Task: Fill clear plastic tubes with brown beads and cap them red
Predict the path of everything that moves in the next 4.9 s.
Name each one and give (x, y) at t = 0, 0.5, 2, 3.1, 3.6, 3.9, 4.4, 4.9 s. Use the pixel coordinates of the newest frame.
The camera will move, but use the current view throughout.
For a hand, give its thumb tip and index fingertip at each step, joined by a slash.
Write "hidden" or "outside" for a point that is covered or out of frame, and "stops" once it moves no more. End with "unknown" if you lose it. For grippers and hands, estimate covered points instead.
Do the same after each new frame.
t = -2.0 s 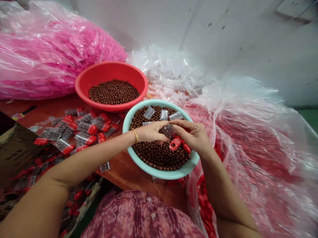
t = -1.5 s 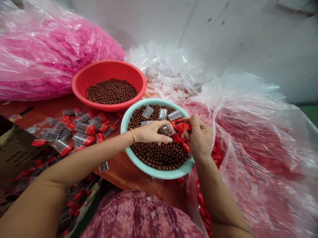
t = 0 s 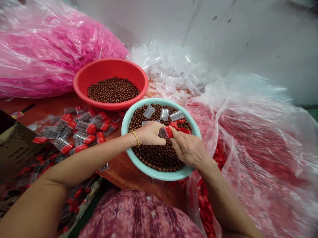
clear plastic tube: (146, 123) (146, 123) (146, 123) (151, 134) (158, 133) (161, 132) (168, 131) (161, 133)
red plastic cap: hidden hidden (180, 139) (162, 139) (192, 108) (190, 112) (188, 118) (181, 121)
clear plastic tube: hidden (156, 124) (156, 124) (157, 134) (177, 111) stops
right hand: (171, 139)/(166, 127) (167, 144)/(164, 130) (185, 135)/(182, 132) (163, 139)/(163, 137) (187, 113)/(186, 109) unknown

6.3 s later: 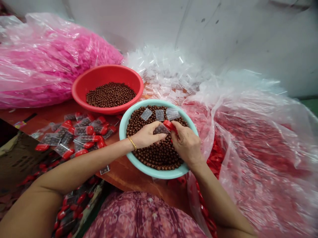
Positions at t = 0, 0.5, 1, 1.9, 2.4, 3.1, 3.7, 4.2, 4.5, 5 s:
clear plastic tube: (161, 130) (164, 128) (161, 135) (166, 141) (128, 139) (81, 137) hidden hidden hidden hidden
red plastic cap: (169, 125) (171, 126) (167, 134) (172, 140) (164, 148) (90, 134) hidden hidden hidden hidden
clear plastic tube: (146, 114) (146, 114) (146, 114) (146, 114) (146, 114) (146, 114) (152, 112) (160, 124) (166, 132) (168, 138)
red plastic cap: hidden hidden hidden hidden hidden (175, 142) (177, 133) (189, 128) stops
left hand: (166, 135)/(165, 132) (171, 135)/(167, 132) (168, 141)/(164, 138) (173, 150)/(167, 145) (163, 152)/(162, 148) (89, 133)/(82, 132) (153, 115)/(148, 113) (155, 140)/(156, 139) (167, 137)/(169, 132) (173, 142)/(170, 138)
right hand: (173, 130)/(170, 123) (174, 134)/(171, 123) (174, 142)/(168, 133) (189, 120)/(174, 112) (162, 125)/(156, 112) (173, 144)/(177, 142) (173, 134)/(173, 134) (188, 128)/(185, 130) (193, 126)/(184, 126) (184, 131)/(183, 128)

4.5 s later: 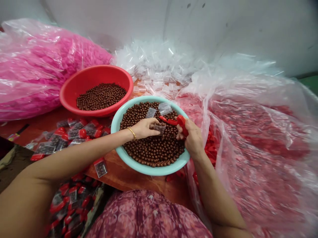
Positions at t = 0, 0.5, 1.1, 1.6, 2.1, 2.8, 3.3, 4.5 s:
clear plastic tube: (159, 129) (160, 134) (162, 140) (161, 138) (160, 134) (155, 136) (156, 133) (79, 147)
red plastic cap: (181, 122) (180, 123) (172, 132) (174, 135) (164, 128) (161, 134) (161, 131) (85, 140)
left hand: (160, 134)/(162, 128) (165, 138)/(163, 134) (165, 145)/(163, 143) (164, 146)/(162, 141) (162, 142)/(165, 135) (159, 144)/(155, 140) (162, 140)/(157, 139) (80, 146)/(71, 150)
right hand: (184, 120)/(176, 120) (174, 126)/(175, 122) (168, 135)/(166, 134) (167, 137)/(166, 137) (169, 129)/(161, 124) (159, 140)/(156, 127) (167, 121)/(160, 125) (149, 127)/(146, 124)

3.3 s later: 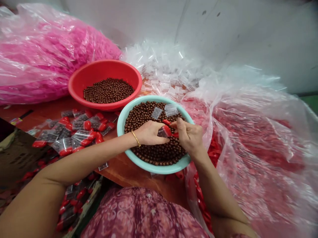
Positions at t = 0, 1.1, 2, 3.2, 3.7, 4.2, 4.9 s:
clear plastic tube: (162, 132) (85, 138) hidden hidden hidden hidden hidden
red plastic cap: (167, 131) (90, 132) hidden hidden hidden hidden hidden
clear plastic tube: (157, 113) (157, 113) (158, 110) (166, 128) (166, 131) (165, 129) (162, 129)
red plastic cap: hidden (150, 127) (168, 128) (178, 121) (178, 130) (170, 124) (168, 127)
left hand: (167, 140)/(162, 138) (85, 138)/(76, 141) (159, 113)/(153, 111) (168, 135)/(172, 129) (172, 141)/(170, 136) (170, 136)/(171, 131) (167, 137)/(163, 134)
right hand: (176, 121)/(166, 125) (155, 126)/(152, 123) (173, 128)/(167, 129) (182, 125)/(174, 119) (172, 134)/(174, 131) (174, 126)/(167, 119) (170, 133)/(164, 121)

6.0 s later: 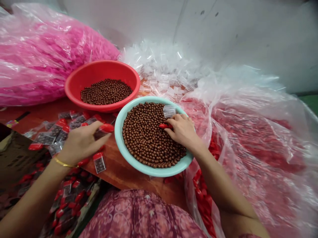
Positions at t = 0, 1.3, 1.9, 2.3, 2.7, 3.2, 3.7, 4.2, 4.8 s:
clear plastic tube: (168, 109) hidden (165, 124) (168, 129) (162, 129) (162, 132) (163, 134) (127, 136) (82, 139)
red plastic cap: (164, 126) (166, 134) (181, 127) (172, 123) (168, 127) (168, 131) (167, 133) (165, 139) (91, 140)
left hand: (108, 135)/(103, 134) (146, 128)/(145, 131) (169, 132)/(169, 126) (171, 138)/(172, 132) (165, 137)/(165, 134) (161, 140)/(160, 138) (165, 142)/(161, 140) (162, 144)/(161, 139) (88, 136)/(85, 136)
right hand: (166, 128)/(167, 124) (170, 135)/(170, 137) (177, 130)/(174, 127) (178, 128)/(170, 119) (172, 135)/(168, 121) (169, 140)/(166, 125) (177, 124)/(165, 124) (171, 118)/(161, 107) (177, 132)/(180, 132)

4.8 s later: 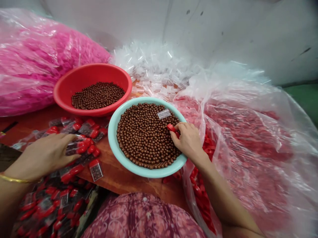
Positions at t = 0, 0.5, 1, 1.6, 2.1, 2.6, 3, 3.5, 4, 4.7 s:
clear plastic tube: (164, 114) (167, 114) (164, 118) (160, 126) (160, 125) (155, 129) (168, 147) (131, 157) hidden hidden
red plastic cap: (171, 128) (177, 125) (177, 125) (179, 121) (165, 120) (158, 128) (172, 145) (142, 152) (110, 192) hidden
left hand: (79, 143)/(76, 143) (169, 114)/(164, 112) (144, 124)/(143, 126) (160, 133)/(162, 127) (163, 130)/(163, 128) (156, 133)/(156, 130) (168, 148)/(171, 141) (142, 161)/(141, 148) (109, 193)/(115, 183) (71, 183)/(75, 173)
right hand: (171, 131)/(174, 131) (182, 126)/(175, 123) (181, 127)/(176, 125) (182, 125)/(177, 118) (168, 127)/(163, 117) (161, 134)/(156, 123) (170, 117)/(163, 111) (184, 125)/(164, 120) (167, 132)/(153, 132) (157, 137)/(148, 138)

